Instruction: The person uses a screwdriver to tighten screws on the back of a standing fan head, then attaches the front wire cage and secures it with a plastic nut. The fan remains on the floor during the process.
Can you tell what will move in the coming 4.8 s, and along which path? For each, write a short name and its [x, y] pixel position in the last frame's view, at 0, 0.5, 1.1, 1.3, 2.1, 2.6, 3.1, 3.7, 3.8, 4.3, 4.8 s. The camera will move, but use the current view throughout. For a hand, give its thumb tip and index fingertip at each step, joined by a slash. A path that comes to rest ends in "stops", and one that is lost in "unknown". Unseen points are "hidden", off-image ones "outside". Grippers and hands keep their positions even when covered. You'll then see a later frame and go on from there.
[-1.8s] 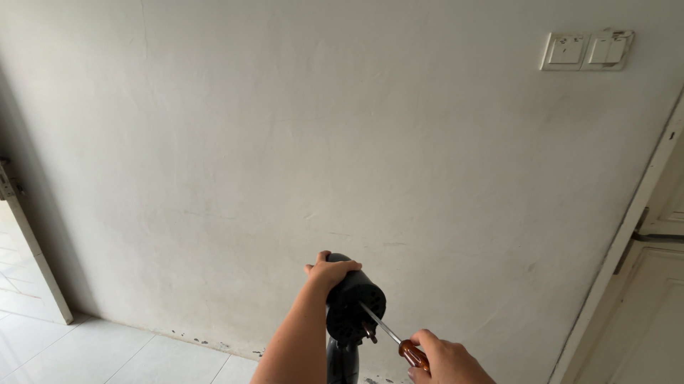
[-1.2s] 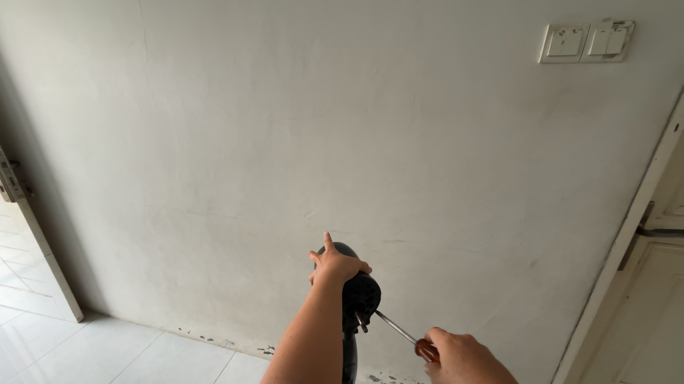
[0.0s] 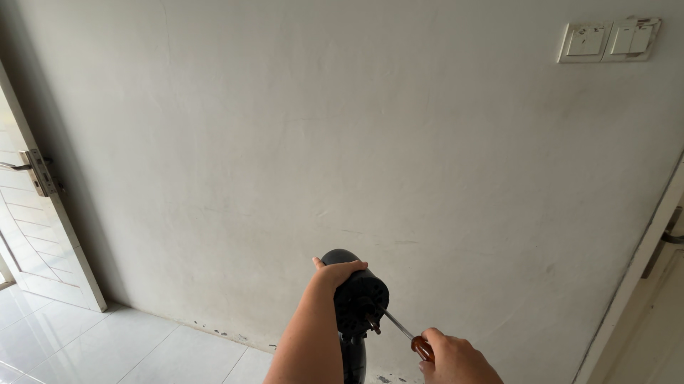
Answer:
screwdriver with amber handle: [414, 340] [413, 337] [408, 345] [409, 342] [404, 338] [399, 339] [404, 338] [394, 339] [390, 338] [402, 330] [393, 341]
right hand: [427, 368]/[427, 351] [431, 366]/[427, 354] [415, 355]/[416, 360] [424, 345]/[416, 357] [412, 363]/[414, 353] [405, 354]/[405, 360] [412, 362]/[425, 361] [407, 336]/[396, 356] [402, 341]/[384, 352] [407, 337]/[420, 352] [391, 350]/[395, 367]

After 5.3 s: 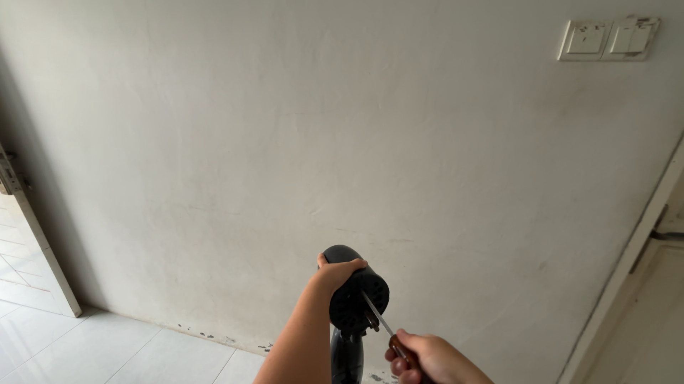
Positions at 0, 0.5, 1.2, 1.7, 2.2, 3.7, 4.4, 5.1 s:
screwdriver with amber handle: [393, 337] [399, 358] [413, 306] [378, 266] [392, 265] [350, 281] [271, 383] outside
black fan motor head: [356, 287] [359, 293] [362, 294] [360, 294] [359, 288] [339, 306] stops
left hand: [364, 266]/[319, 253] [367, 270]/[322, 258] [367, 267]/[318, 264] [356, 280]/[325, 278] [361, 283]/[331, 272] [271, 317]/[271, 307] [149, 377]/[162, 364] outside
right hand: [400, 340]/[396, 362] [413, 352]/[399, 369] [401, 321]/[414, 329] [371, 273]/[382, 277] [367, 277]/[382, 282] [340, 279]/[336, 282] outside/[264, 379] outside

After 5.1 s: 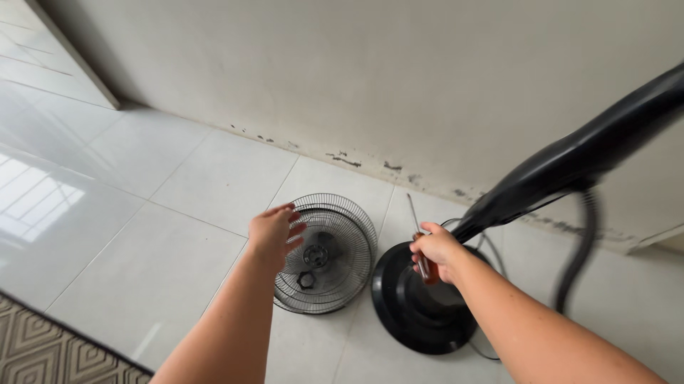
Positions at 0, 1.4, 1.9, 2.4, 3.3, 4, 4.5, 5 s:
screwdriver with amber handle: [419, 237] [411, 290] hidden hidden hidden hidden hidden hidden
black wire fan cage with center hole: [317, 252] [333, 259] [328, 255] [312, 194] outside outside outside outside
left hand: [288, 214]/[295, 209] [291, 284]/[274, 275] [279, 292]/[267, 282] [240, 245]/[224, 238] [96, 125]/[111, 97] [318, 49]/[382, 54] [494, 91]/[524, 94] [453, 110]/[472, 106]
right hand: [415, 251]/[418, 231] [411, 289]/[415, 285] [383, 281]/[390, 267] [387, 235]/[399, 218] [612, 96]/[647, 36] unknown

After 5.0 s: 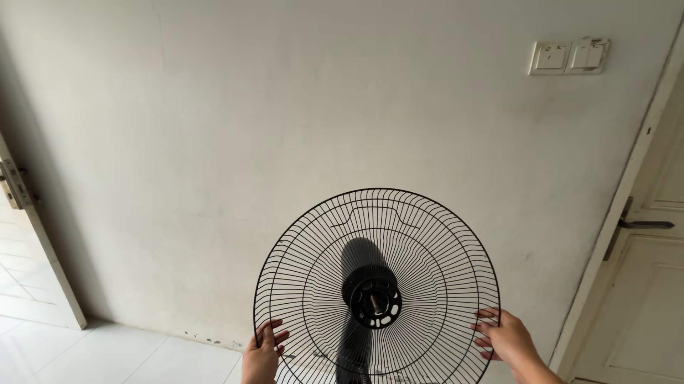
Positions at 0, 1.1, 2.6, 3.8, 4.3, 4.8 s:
left hand: [266, 328]/[277, 324] [266, 328]/[273, 322] [278, 318]/[276, 315] [301, 271]/[275, 239] [239, 251]/[230, 239] [69, 299]/[88, 288]
right hand: [485, 325]/[477, 318] [468, 299]/[463, 301] [472, 300]/[469, 307] [451, 241]/[461, 219] [388, 224]/[395, 199] [234, 271]/[240, 247]

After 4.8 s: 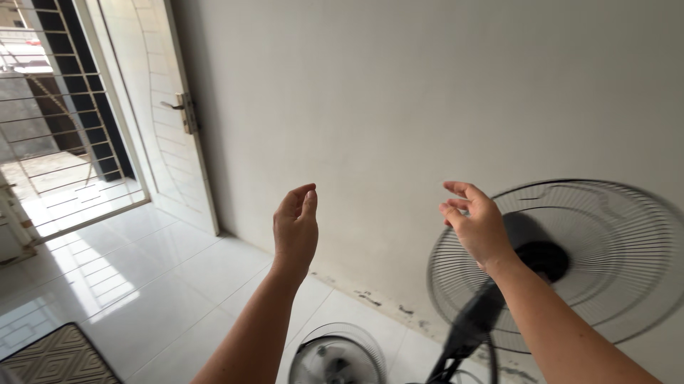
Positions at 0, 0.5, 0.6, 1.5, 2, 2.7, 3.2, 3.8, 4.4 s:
black plastic ring nut: hidden outside outside outside outside outside [336, 331] [346, 262] [394, 246]
left hand: [311, 194]/[316, 190] [272, 239]/[279, 231] [278, 249]/[285, 241] [315, 338]/[320, 333] [329, 383]/[329, 380] outside/[332, 383] [325, 329]/[325, 325] [330, 254]/[333, 251] [369, 237]/[381, 233]
right hand: [441, 206]/[443, 186] [363, 267]/[367, 258] [363, 281]/[366, 272] [355, 364]/[355, 358] outside/[347, 383] outside [343, 329]/[342, 327] [356, 257]/[350, 258] [406, 239]/[399, 235]

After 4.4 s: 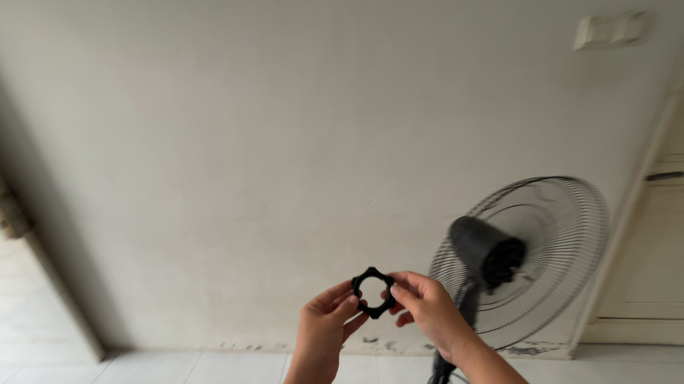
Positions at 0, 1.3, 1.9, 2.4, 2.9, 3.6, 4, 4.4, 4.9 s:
black plastic ring nut: [373, 292] [496, 279] [494, 273] [496, 272] [495, 273] [519, 294] [546, 306] [545, 304] [502, 277]
left hand: [352, 298]/[356, 286] [491, 283]/[485, 278] [487, 280]/[482, 276] [490, 281]/[482, 275] [490, 278]/[485, 274] [520, 307]/[514, 298] [540, 317]/[531, 307] [535, 308]/[523, 297] [506, 282]/[494, 272]
right hand: [393, 283]/[379, 281] [519, 273]/[512, 266] [518, 262]/[513, 254] [519, 260]/[514, 253] [516, 265]/[512, 257] [537, 285]/[534, 279] [575, 290]/[576, 288] [573, 293]/[573, 286] [525, 266]/[515, 259]

